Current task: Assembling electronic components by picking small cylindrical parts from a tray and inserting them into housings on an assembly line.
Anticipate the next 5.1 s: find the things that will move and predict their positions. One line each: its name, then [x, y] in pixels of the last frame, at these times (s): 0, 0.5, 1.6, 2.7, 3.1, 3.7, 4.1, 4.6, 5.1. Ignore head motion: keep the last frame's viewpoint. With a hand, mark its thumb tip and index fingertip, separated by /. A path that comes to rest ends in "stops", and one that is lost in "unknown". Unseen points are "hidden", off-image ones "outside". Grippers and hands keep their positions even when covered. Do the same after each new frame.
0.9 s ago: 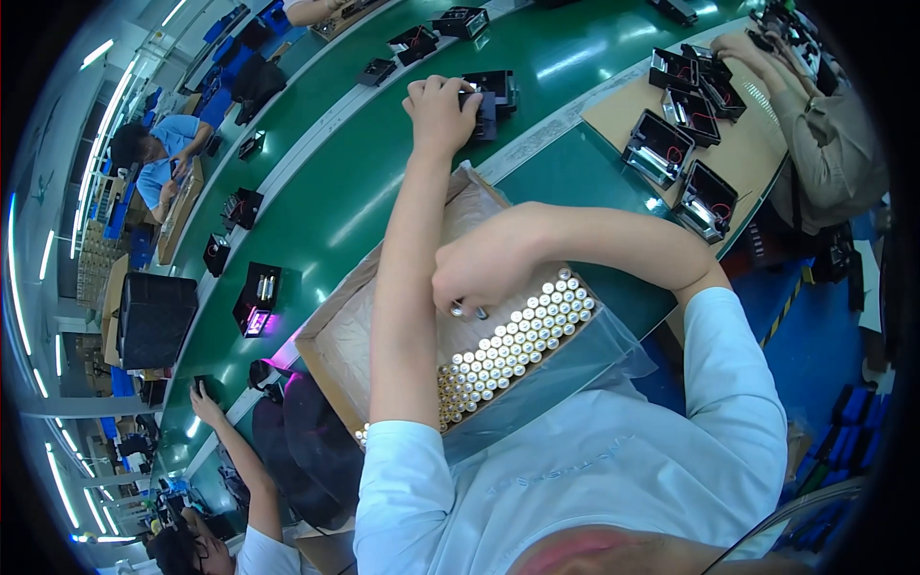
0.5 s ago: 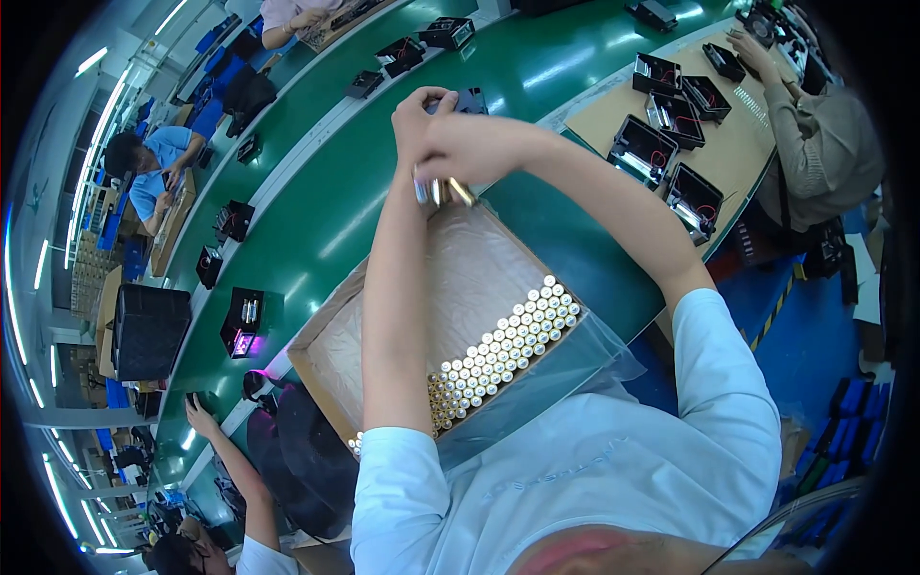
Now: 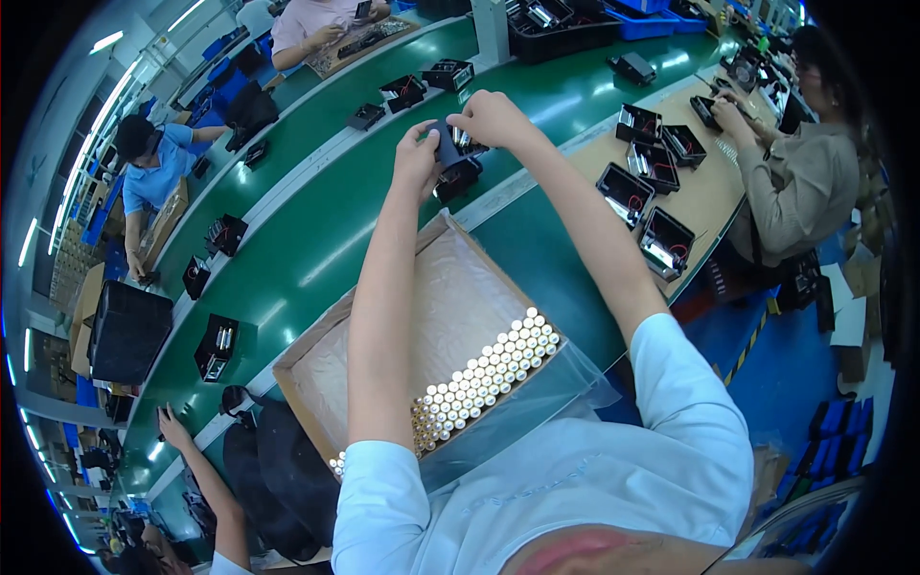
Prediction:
black plastic housing: [453, 158] [446, 157] [423, 155] [439, 146] [434, 150] [385, 191] [375, 232] [364, 244] [353, 252]
handful of gold batteries: [463, 138] [453, 147] [434, 140] [449, 136] [443, 142] hidden hidden hidden hidden
left hand: [432, 130]/[436, 122] [426, 126]/[431, 124] [413, 127]/[401, 125] [458, 141]/[433, 114] [448, 144]/[421, 117] [341, 177]/[335, 164] [333, 199]/[322, 177] [331, 203]/[324, 182] [326, 206]/[321, 189]
right hand: [455, 123]/[471, 131] [444, 132]/[461, 128] [437, 145]/[438, 135] [452, 115]/[444, 105] [441, 125]/[441, 118] [378, 296]/[361, 289] [426, 384]/[423, 386] [416, 404]/[421, 396] [418, 410]/[421, 397]

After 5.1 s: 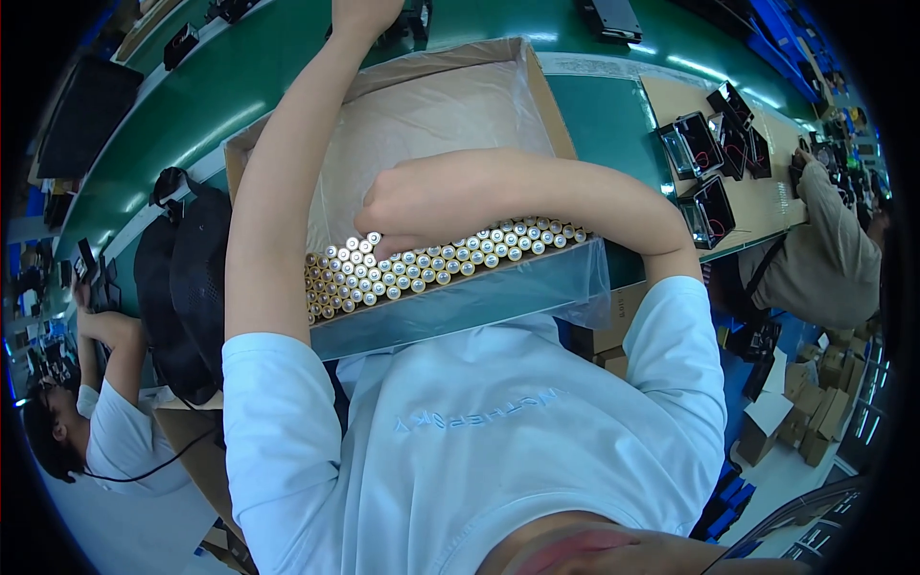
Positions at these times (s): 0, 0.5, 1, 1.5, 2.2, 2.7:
black plastic housing: [407, 23] [370, 1] stops
handful of gold batteries: [374, 240] [364, 210] [431, 145] [485, 20] outside outside
black plastic housing: [611, 17] [611, 17] [591, 12] outside outside outside
left hand: outside outside [563, 20]/outside outside outside outside
right hand: [391, 244]/[398, 230] [398, 200]/[392, 199] [504, 116]/[490, 110] [497, 0]/outside outside outside

